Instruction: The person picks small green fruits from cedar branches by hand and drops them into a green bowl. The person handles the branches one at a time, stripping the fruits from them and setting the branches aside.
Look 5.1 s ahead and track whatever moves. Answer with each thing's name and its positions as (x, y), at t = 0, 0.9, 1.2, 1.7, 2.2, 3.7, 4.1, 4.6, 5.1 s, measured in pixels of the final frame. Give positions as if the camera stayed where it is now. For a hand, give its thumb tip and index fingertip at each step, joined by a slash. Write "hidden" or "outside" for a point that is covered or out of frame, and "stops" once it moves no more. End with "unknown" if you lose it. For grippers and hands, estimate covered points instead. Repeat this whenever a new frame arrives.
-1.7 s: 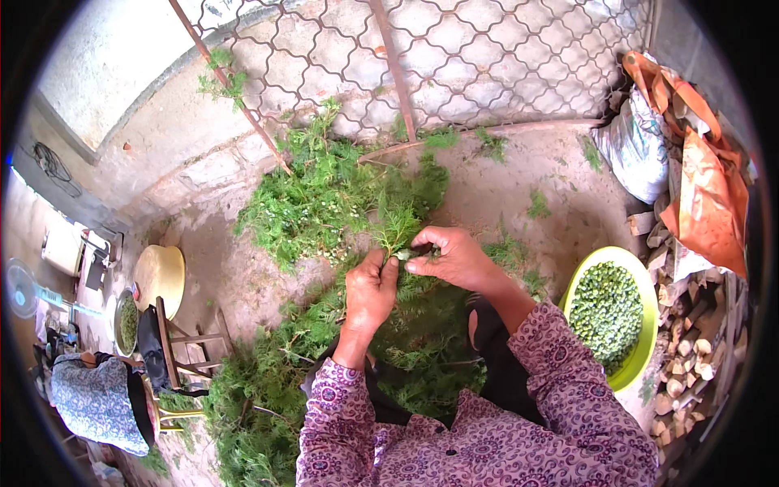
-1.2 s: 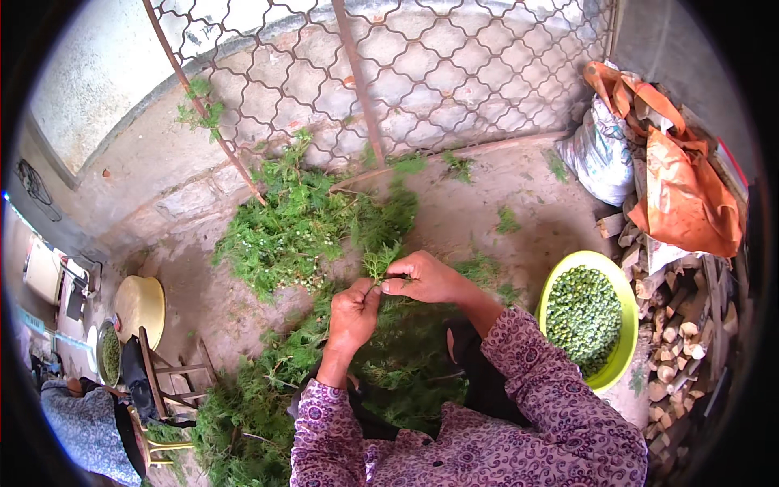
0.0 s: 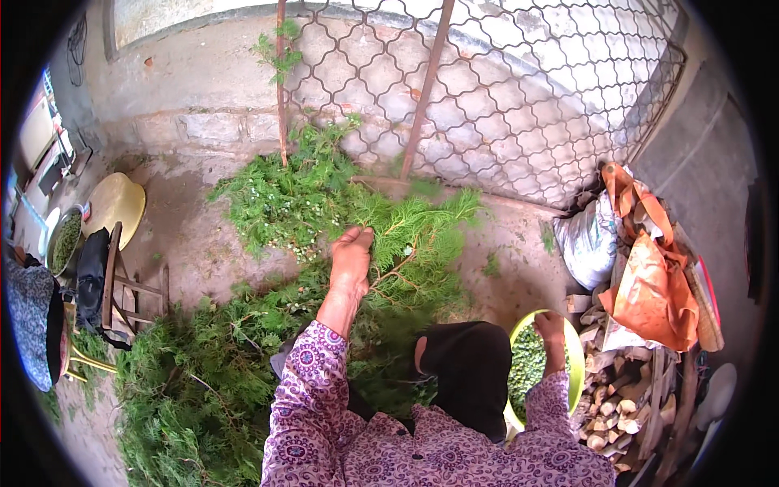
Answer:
leafy cedar branch: (414, 237) (439, 238) (445, 231) (405, 232) (411, 230) (407, 244) (414, 245) (413, 242) (419, 238)
left hand: (371, 226)/(368, 224) (402, 248)/(388, 226) (414, 278)/(420, 243) (416, 256)/(421, 246) (434, 265)/(433, 256) (408, 276)/(405, 263) (407, 273)/(406, 265) (407, 273)/(407, 263) (411, 270)/(415, 267)
right hand: (537, 317)/(536, 319) (454, 236)/(449, 224) (451, 238)/(447, 229) (478, 227)/(464, 227) (431, 256)/(432, 247) (444, 244)/(439, 253) (430, 256)/(429, 269) (420, 255)/(426, 252) (449, 238)/(452, 256)

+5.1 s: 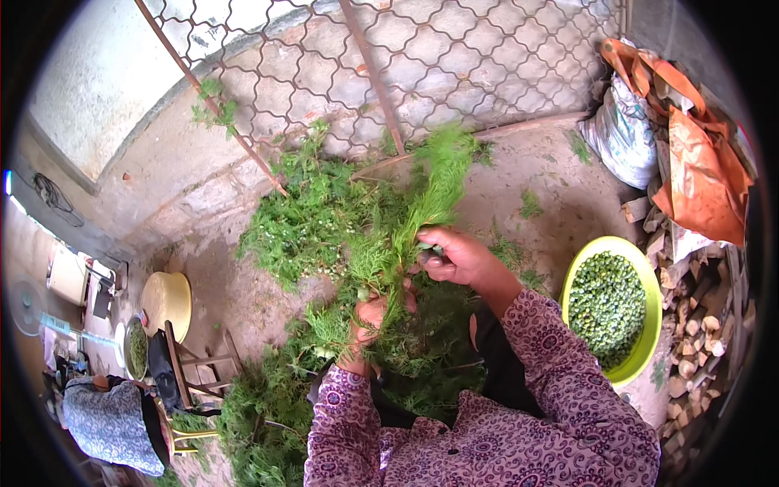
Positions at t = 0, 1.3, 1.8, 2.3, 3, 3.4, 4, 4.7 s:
leafy cedar branch: (396, 243) (371, 254) (390, 254) (383, 261) (391, 305) (408, 273) (402, 276) hidden
handful of small green fruits: (433, 252) (401, 264) (409, 259) (418, 255) (407, 288) (439, 248) (431, 266) (422, 288)
left hand: (400, 281)/(410, 270) (396, 277)/(395, 277) (396, 272)/(401, 264) (401, 279)/(396, 275) (429, 309)/(430, 294) (410, 271)/(413, 261) (406, 281)/(402, 277) (418, 308)/(420, 308)
right hand: (427, 230)/(438, 249) (385, 283)/(384, 270) (400, 291)/(409, 294) (423, 247)/(412, 252) (399, 304)/(394, 287) (420, 260)/(424, 255) (415, 253)/(420, 263) (415, 300)/(418, 286)

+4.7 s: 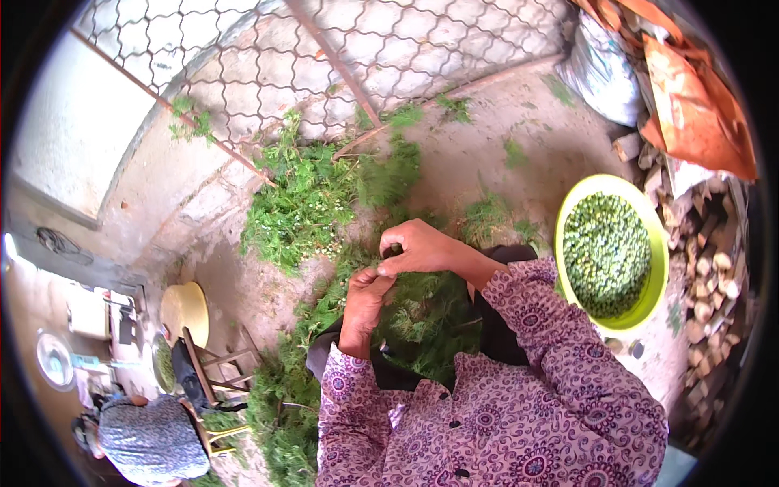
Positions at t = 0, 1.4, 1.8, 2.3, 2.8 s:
leafy cedar branch: (420, 310) (420, 310) (420, 274) (378, 325) (369, 320)
left hand: (392, 271)/(394, 270) (312, 368)/(323, 379) (323, 338)/(301, 296) (358, 330)/(361, 314) (351, 333)/(341, 321)
right hand: (385, 264)/(389, 249) (498, 304)/(508, 257) (459, 309)/(466, 302) (409, 341)/(389, 333) (407, 323)/(393, 336)

